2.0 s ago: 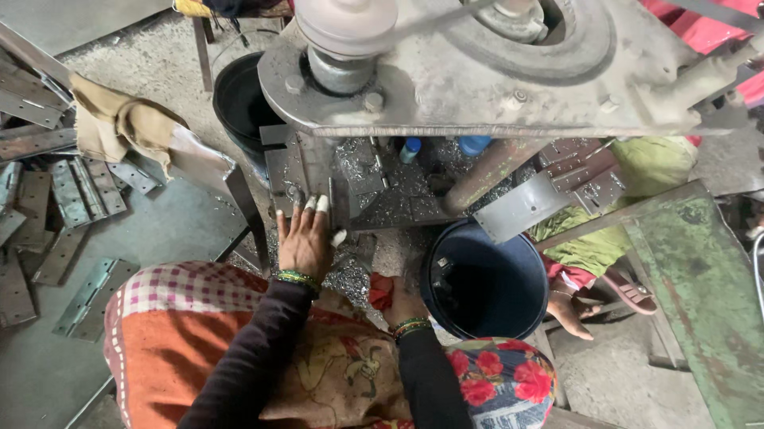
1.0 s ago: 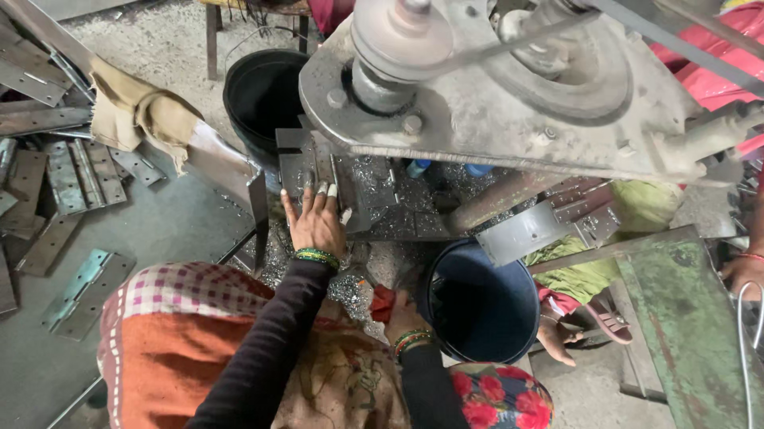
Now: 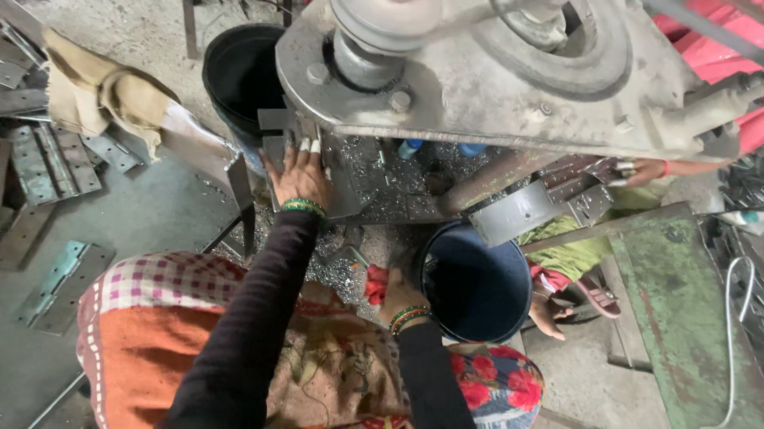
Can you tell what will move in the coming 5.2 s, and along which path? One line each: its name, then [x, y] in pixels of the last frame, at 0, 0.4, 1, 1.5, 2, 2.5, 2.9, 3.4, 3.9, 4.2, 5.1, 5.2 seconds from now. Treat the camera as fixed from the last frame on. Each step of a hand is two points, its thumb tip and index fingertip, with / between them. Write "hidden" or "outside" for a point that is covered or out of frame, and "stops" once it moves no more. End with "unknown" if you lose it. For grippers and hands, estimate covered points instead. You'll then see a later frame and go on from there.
steel hinge: [315, 143] [311, 143] [315, 139] [310, 127] [313, 133] [313, 141] [310, 138] [308, 135] [320, 156] [343, 191] [336, 195] [335, 197]
lever handle wrapped in red cloth: [377, 285] [369, 298] [378, 290] [378, 270] [377, 262] [378, 293] [375, 290] stops
left hand: [312, 176]/[310, 141] [317, 165]/[312, 136] [305, 170]/[310, 149] [313, 148]/[310, 129] [304, 171]/[312, 152] [308, 172]/[318, 149] [308, 174]/[313, 153] [303, 170]/[309, 148] [334, 199]/[325, 174] [332, 233]/[335, 202] [346, 225]/[341, 198] [336, 233]/[333, 200]
right hand: [383, 301]/[391, 277] [377, 310]/[382, 277] [387, 302]/[392, 271] [389, 289]/[399, 261] [387, 279]/[399, 250] [382, 298]/[390, 270] [380, 309]/[391, 275] [381, 300]/[387, 271] [392, 303]/[399, 275] [381, 303]/[390, 276] stops

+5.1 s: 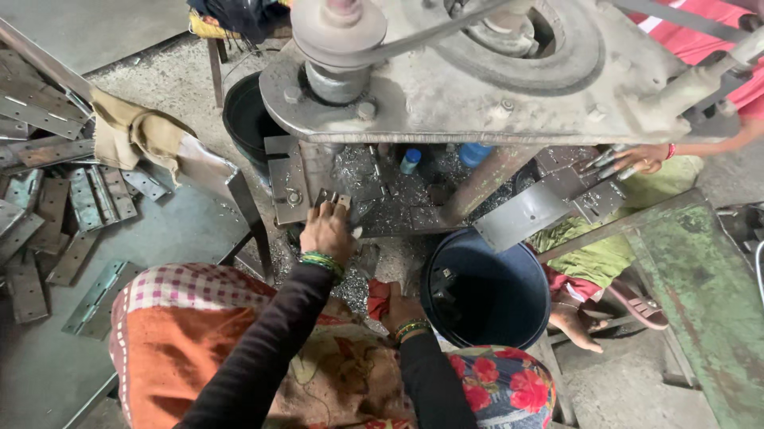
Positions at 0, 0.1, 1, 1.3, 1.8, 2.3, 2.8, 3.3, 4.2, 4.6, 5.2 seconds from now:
steel hinge: [332, 204] [331, 205] [325, 195] [320, 174] [318, 172] [316, 160] [312, 151] hidden hidden hidden hidden
teal-tinted steel hinge: [103, 299] [103, 299] [103, 299] [103, 299] [103, 299] [103, 299] [103, 299] [103, 299] [103, 299] [71, 322] [94, 351]
left hand: [342, 231]/[337, 206] [333, 238]/[329, 208] [324, 227]/[320, 198] [323, 216]/[318, 189] [321, 208]/[319, 190] [310, 191]/[314, 165] [314, 195]/[319, 182] [308, 208]/[306, 190] [116, 292]/[68, 287] [110, 337]/[62, 357] [94, 322]/[51, 315]
right hand: [386, 310]/[393, 287] [387, 311]/[394, 287] [390, 306]/[399, 287] [386, 301]/[393, 287] [389, 310]/[400, 288] [387, 306]/[399, 281] [387, 280]/[381, 288] [384, 307]/[393, 278] stops

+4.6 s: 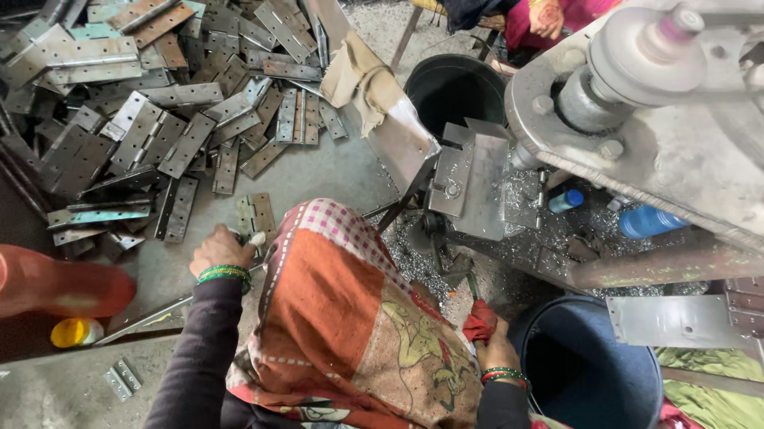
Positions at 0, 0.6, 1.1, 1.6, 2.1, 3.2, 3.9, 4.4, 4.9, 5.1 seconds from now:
teal-tinted steel hinge: [254, 218] [254, 247] [250, 218] [484, 220] [499, 224] [503, 181] [491, 180] [501, 174] [505, 223] [501, 241]
left hand: [263, 241]/[227, 237] [255, 221]/[231, 200] [229, 210]/[228, 185] [458, 222]/[464, 202] [471, 251]/[480, 210] [472, 225]/[480, 198] [470, 215]/[482, 188] [488, 190]/[493, 165] [476, 247]/[489, 218] [467, 250]/[486, 245]
right hand: [477, 338]/[499, 316] [477, 338]/[498, 316] [477, 343]/[499, 321] [473, 340]/[498, 322] [480, 343]/[502, 325] [497, 316]/[477, 332] [468, 345]/[489, 328] [473, 331]/[490, 321] [491, 348]/[511, 328] [476, 340]/[495, 323]

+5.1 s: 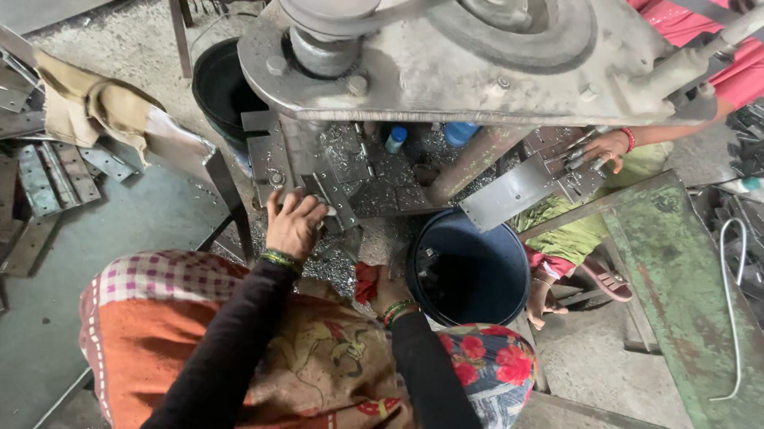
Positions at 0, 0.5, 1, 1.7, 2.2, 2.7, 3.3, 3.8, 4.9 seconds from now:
teal-tinted steel hinge: [325, 203] [318, 189] [306, 197] [312, 190] [305, 173] [304, 165] [298, 140] [301, 139] hidden
left hand: [313, 224]/[326, 210] [322, 200]/[301, 171] [314, 205]/[296, 192] [321, 228]/[304, 190] [314, 210]/[300, 179] [312, 205]/[299, 177] [298, 180]/[299, 149] [295, 156]/[296, 129] [167, 227]/[169, 200]
right hand: [372, 294]/[380, 269] [369, 296]/[378, 270] [374, 295]/[381, 268] [373, 299]/[385, 271] [365, 292]/[372, 280] [372, 275]/[365, 283] [365, 280]/[371, 278] [369, 283]/[380, 269] [377, 290]/[383, 260]

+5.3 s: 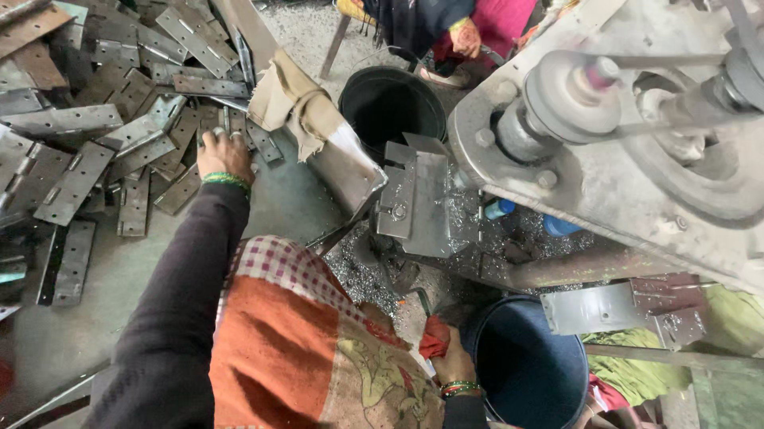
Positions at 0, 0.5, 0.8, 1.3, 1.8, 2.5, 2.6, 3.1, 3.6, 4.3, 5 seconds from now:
steel hinge: [222, 126] [225, 132] [222, 138] [226, 170] [397, 245] [442, 241] [442, 229] [434, 222] [431, 216] [432, 208] [435, 200]
lever handle wrapped in red cloth: [434, 337] [433, 336] [431, 340] [430, 338] [429, 339] [432, 340] [433, 330] [424, 336] [418, 329] [420, 337] [430, 334]
left hand: [250, 162]/[235, 143] [230, 160]/[220, 147] [228, 177]/[215, 160] [212, 174]/[192, 157] [361, 230]/[383, 207] [422, 270]/[427, 238] [426, 269]/[427, 233] [415, 259]/[417, 232] [412, 256]/[419, 228] [409, 242]/[416, 219] [415, 235]/[422, 214]
right hand: [435, 354]/[448, 326] [430, 349]/[445, 326] [427, 352]/[443, 329] [426, 353]/[444, 330] [429, 350]/[444, 331] [432, 351]/[453, 337] [435, 352]/[452, 336] [427, 351]/[441, 332] [433, 328]/[423, 328] [430, 327]/[432, 329] [433, 353]/[450, 329]

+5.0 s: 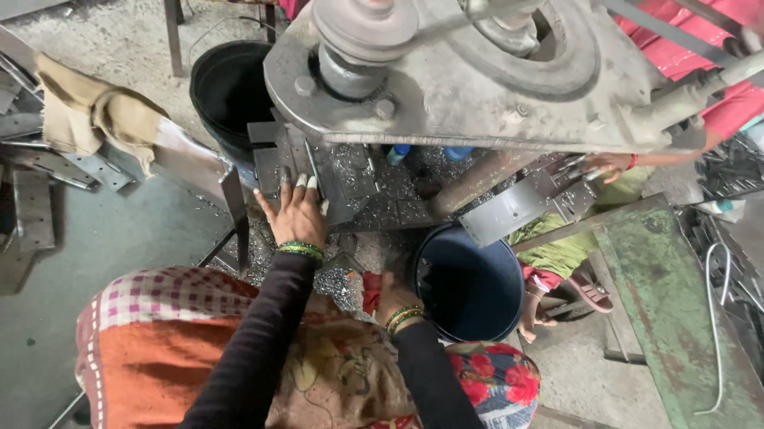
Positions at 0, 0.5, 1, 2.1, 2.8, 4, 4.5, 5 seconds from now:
steel hinge: [309, 167] [312, 166] [314, 145] [316, 160] [322, 199] [316, 178] [319, 185] [308, 168]
left hand: [312, 208]/[311, 185] [314, 199]/[311, 169] [321, 168]/[311, 145] [336, 190]/[321, 175] [331, 230]/[314, 195] [328, 220]/[310, 183] [331, 216]/[312, 186] [322, 215]/[308, 183]
right hand: [380, 308]/[389, 280] [373, 311]/[381, 278] [378, 314]/[386, 276] [376, 302]/[382, 279] [383, 306]/[394, 274] [385, 308]/[397, 278] [379, 310]/[389, 279] [368, 304]/[374, 290]

